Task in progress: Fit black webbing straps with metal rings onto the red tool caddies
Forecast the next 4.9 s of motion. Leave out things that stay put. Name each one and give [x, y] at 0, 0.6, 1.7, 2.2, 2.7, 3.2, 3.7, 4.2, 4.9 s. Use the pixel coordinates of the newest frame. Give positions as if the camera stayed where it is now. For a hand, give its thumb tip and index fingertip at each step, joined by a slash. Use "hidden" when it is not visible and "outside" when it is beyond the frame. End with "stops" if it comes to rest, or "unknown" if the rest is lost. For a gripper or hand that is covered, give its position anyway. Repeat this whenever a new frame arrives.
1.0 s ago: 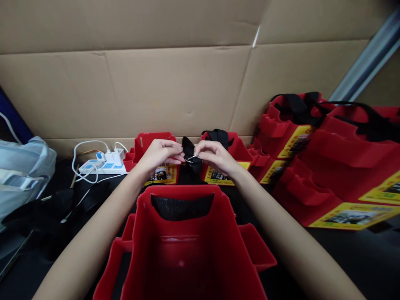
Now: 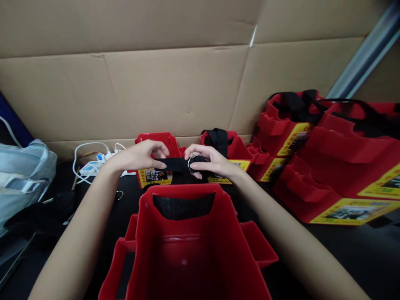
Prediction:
red tool caddy: [186, 247] [186, 247] [186, 247] [186, 247] [186, 247] [186, 247] [186, 247] [191, 253] [180, 240]
black webbing strap with rings: [181, 165] [186, 162] [189, 143] [180, 208] [185, 191] [189, 228] [171, 216] stops
left hand: [169, 166]/[171, 157] [180, 164]/[178, 165] [158, 122]/[161, 136] [147, 166]/[143, 176] [179, 164]/[176, 183] [170, 273]/[175, 287] [142, 182]/[147, 185] [151, 208]/[161, 196] [166, 177]/[167, 170]
right hand: [191, 164]/[187, 159] [193, 161]/[196, 164] [232, 134]/[232, 149] [238, 174]/[232, 181] [193, 169]/[203, 182] [232, 284]/outside [232, 221]/[238, 231] [214, 192]/[207, 191] [210, 184]/[195, 185]

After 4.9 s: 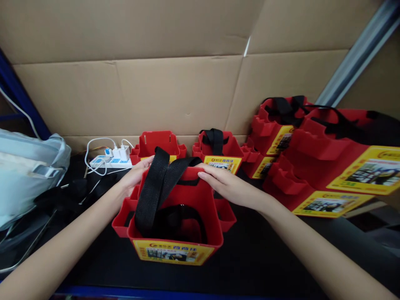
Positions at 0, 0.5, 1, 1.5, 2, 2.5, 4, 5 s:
red tool caddy: [175, 214] [185, 218] [185, 218] [185, 218] [188, 215] [228, 120] [226, 129] [226, 129]
black webbing strap with rings: [159, 183] [162, 180] [173, 190] [174, 193] [223, 107] stops
left hand: [166, 166]/[167, 161] [161, 155]/[157, 166] [179, 183]/[168, 191] [169, 196]/[164, 194] [147, 199]/[148, 185] [170, 210]/[177, 202] [193, 205]/[197, 188] [149, 169]/[147, 159]
right hand: [200, 171]/[189, 173] [185, 159]/[195, 177] [187, 193]/[197, 196] [204, 196]/[210, 196] [211, 234]/[205, 233] [238, 129]/[235, 126] [195, 204]/[192, 184] [193, 209]/[183, 193]

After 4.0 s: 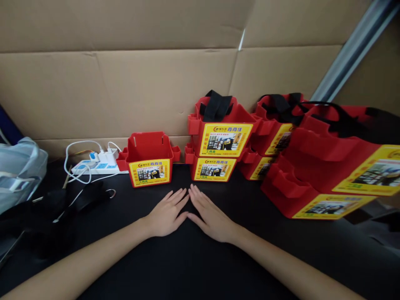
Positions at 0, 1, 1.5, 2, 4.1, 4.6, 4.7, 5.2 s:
red tool caddy: [149, 159] [149, 159] [164, 198] [185, 211] [165, 228] stops
black webbing strap with rings: [69, 208] [69, 208] [69, 208] [58, 201] [77, 199] [174, 169] [176, 170] [178, 169]
left hand: [188, 214]/[192, 194] [137, 176]/[136, 164] [130, 202]/[128, 214] [108, 192]/[107, 183] [168, 180]/[169, 183] [167, 173]/[165, 178] [174, 176]/[173, 179] [170, 176]/[168, 179]
right hand: [190, 213]/[187, 190] [188, 220]/[177, 202] [220, 186]/[212, 168] [227, 181]/[203, 174] [177, 179]/[167, 168] [189, 179]/[182, 162] [178, 176]/[171, 173] [186, 184]/[175, 169]

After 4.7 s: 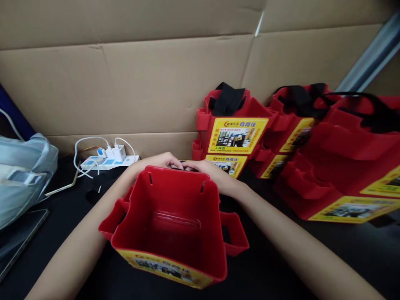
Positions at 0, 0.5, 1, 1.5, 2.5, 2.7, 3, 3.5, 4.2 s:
red tool caddy: [173, 227] [173, 227] [173, 227] [173, 227] [175, 227] [175, 227] [175, 227] [175, 226] [185, 229]
black webbing strap with rings: [184, 167] [187, 167] [183, 165] [187, 167] [223, 174] [224, 174] [223, 177] [222, 177] [224, 175]
left hand: [182, 174]/[181, 177] [178, 173]/[175, 176] [161, 170]/[160, 174] [174, 176]/[174, 177] [185, 179]/[188, 183] [185, 179]/[185, 184] [184, 179]/[185, 185] [183, 178]/[179, 185] [213, 187]/[200, 196]
right hand: [186, 174]/[179, 171] [195, 182]/[183, 167] [216, 183]/[205, 170] [198, 180]/[188, 180] [213, 177]/[210, 185] [214, 179]/[209, 183] [212, 183]/[209, 186] [210, 184]/[207, 187] [215, 176]/[207, 179]

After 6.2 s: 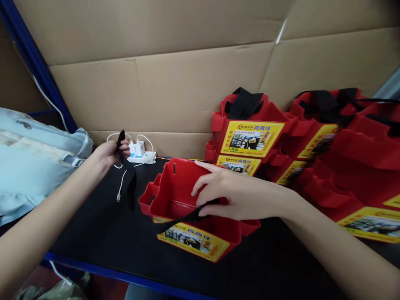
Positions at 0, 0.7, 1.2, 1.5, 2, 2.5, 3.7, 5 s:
black webbing strap with rings: [178, 221] [206, 218] [204, 215] [205, 216] [185, 201] [189, 187] [185, 164] [185, 178]
left hand: [126, 142]/[127, 137] [171, 167]/[163, 174] [170, 171]/[161, 181] [171, 171]/[161, 183] [167, 176]/[161, 186] [167, 174]/[158, 183] [157, 196]/[180, 175] [179, 170]/[180, 160]
right hand: [202, 212]/[202, 215] [184, 163]/[172, 159] [180, 168]/[171, 166] [180, 168]/[170, 167] [187, 151]/[184, 151] [187, 151]/[180, 151] [181, 144]/[180, 145] [200, 183]/[192, 183]

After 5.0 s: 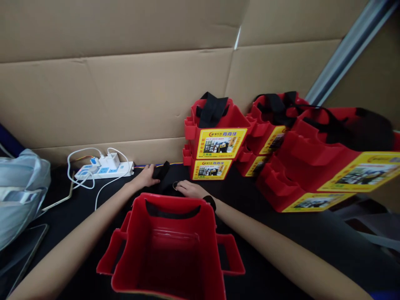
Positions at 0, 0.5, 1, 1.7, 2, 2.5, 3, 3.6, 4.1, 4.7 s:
black webbing strap with rings: [166, 187] [171, 194] [180, 190] [190, 187] [179, 184] [161, 183] [150, 163] [172, 168] [171, 172] [169, 171]
left hand: [159, 179]/[159, 168] [171, 198]/[181, 189] [197, 185]/[200, 191] [198, 194]/[191, 191] [180, 189]/[186, 190] [172, 180]/[164, 177] [109, 141]/[102, 142] [165, 162]/[162, 163] [168, 172]/[170, 171] [162, 167]/[160, 165]
right hand: [181, 191]/[173, 191] [218, 204]/[210, 200] [205, 206]/[197, 194] [201, 182]/[190, 188] [191, 174]/[181, 171] [191, 192]/[203, 197] [199, 194]/[209, 203] [177, 162]/[183, 172] [174, 177]/[175, 150] [164, 167]/[158, 157]

